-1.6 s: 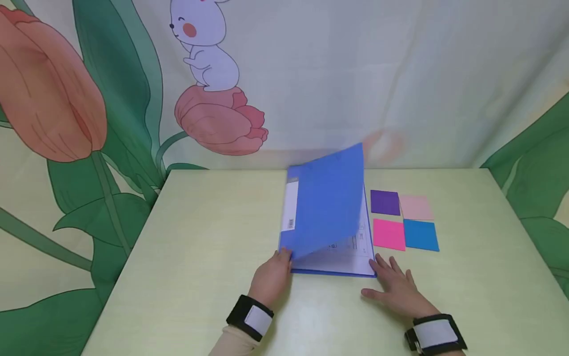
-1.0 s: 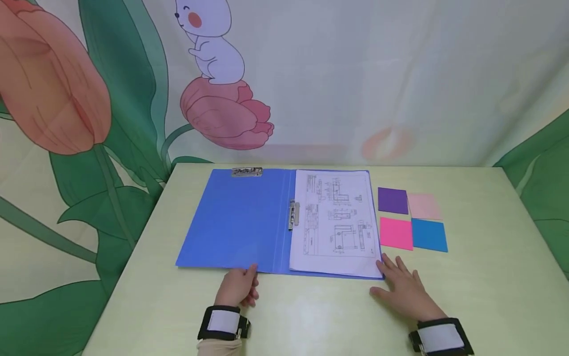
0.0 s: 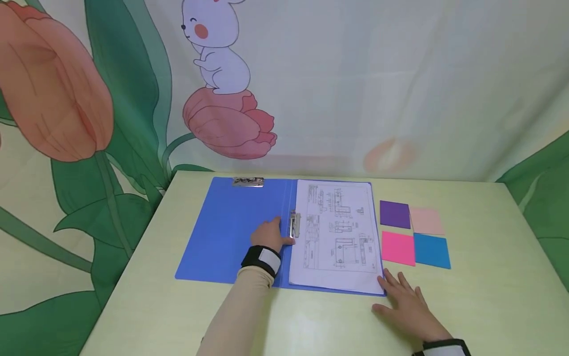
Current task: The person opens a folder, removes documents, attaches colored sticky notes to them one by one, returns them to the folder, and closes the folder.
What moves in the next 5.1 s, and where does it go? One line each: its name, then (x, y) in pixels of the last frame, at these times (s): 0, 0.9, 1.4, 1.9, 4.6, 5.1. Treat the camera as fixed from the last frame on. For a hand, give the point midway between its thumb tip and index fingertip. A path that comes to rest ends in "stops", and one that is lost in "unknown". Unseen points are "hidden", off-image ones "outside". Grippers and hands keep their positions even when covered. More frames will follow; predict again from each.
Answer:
stack of printed drawings: (336, 235) (336, 235) (339, 236) (343, 231) (352, 291) (354, 276)
single printed drawing sheet: (336, 235) (336, 235) (339, 236) (343, 231) (352, 291) (354, 276)
left hand: (281, 224) (277, 212) (293, 244) (300, 245) (297, 296) (302, 278)

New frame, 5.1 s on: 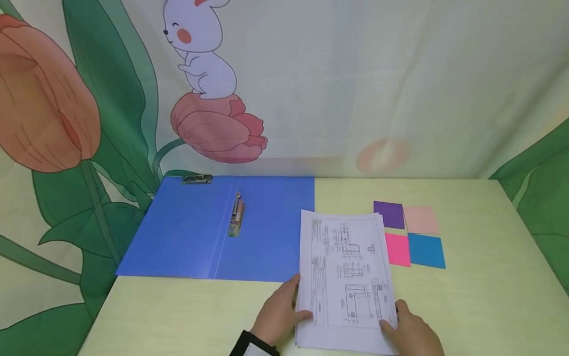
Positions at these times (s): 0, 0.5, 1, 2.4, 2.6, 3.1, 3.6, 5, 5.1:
hot pink sticky note pad: (397, 249) (397, 249) (402, 250) (332, 320) (332, 320) (271, 300) (283, 309) stops
hot pink sticky note: hidden hidden hidden (354, 304) (359, 298) (427, 296) hidden (340, 232) (338, 235)
left hand: (297, 282) (298, 297) (293, 299) (324, 284) (323, 283) (264, 277) (283, 280) (313, 234) (313, 234)
right hand: (370, 302) (381, 255) (388, 250) (351, 290) (359, 284) (417, 287) unknown

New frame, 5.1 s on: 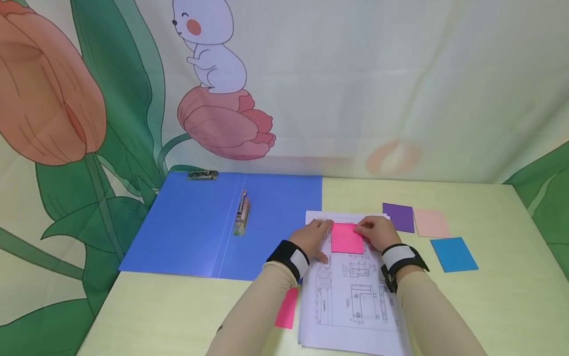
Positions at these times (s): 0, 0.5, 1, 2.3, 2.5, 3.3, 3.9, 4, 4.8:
purple sticky note pad: (399, 218) (399, 218) (399, 218) (399, 218) (397, 218) (384, 241) (336, 322) (336, 324) (299, 312)
purple sticky note: hidden hidden hidden hidden hidden hidden (360, 298) (360, 296) (400, 286)
left hand: (319, 235) (320, 236) (321, 239) (323, 241) (323, 241) (336, 227) (332, 278) (333, 276) (287, 274)

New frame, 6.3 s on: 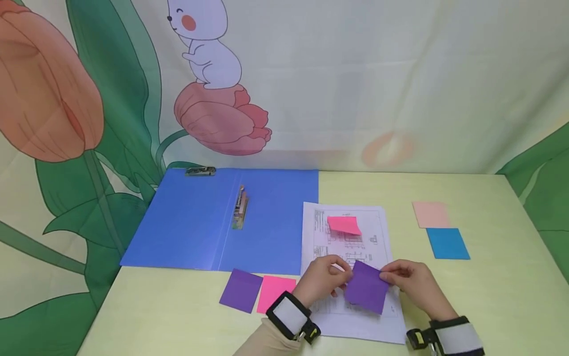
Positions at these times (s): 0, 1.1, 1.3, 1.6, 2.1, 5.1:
purple sticky note: (366, 287) (368, 291) (368, 291) (368, 291) (287, 233) (287, 233)
left hand: (338, 264) (334, 287) (334, 288) (333, 287) (332, 286) (313, 288)
right hand: (362, 262) (355, 264) (355, 264) (362, 262) (410, 244) (417, 258)

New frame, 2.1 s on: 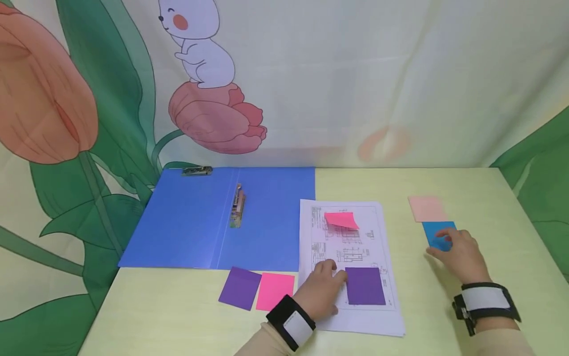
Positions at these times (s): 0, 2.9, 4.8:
left hand: (330, 281) (311, 284) unknown
right hand: (406, 239) (414, 252) (424, 268)

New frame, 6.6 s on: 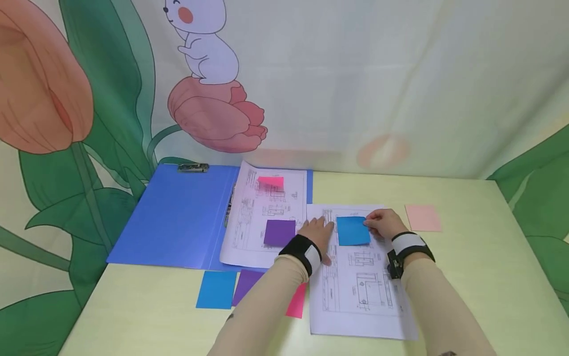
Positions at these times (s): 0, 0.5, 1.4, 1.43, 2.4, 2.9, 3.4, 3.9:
pale peach sticky note pad: (423, 218) (423, 218) (423, 218) (423, 218) (423, 218) (422, 244) (385, 294) (356, 307)
left hand: (320, 237) (321, 237) (324, 231) (325, 230) (328, 232) (333, 241) (351, 265) (341, 277)

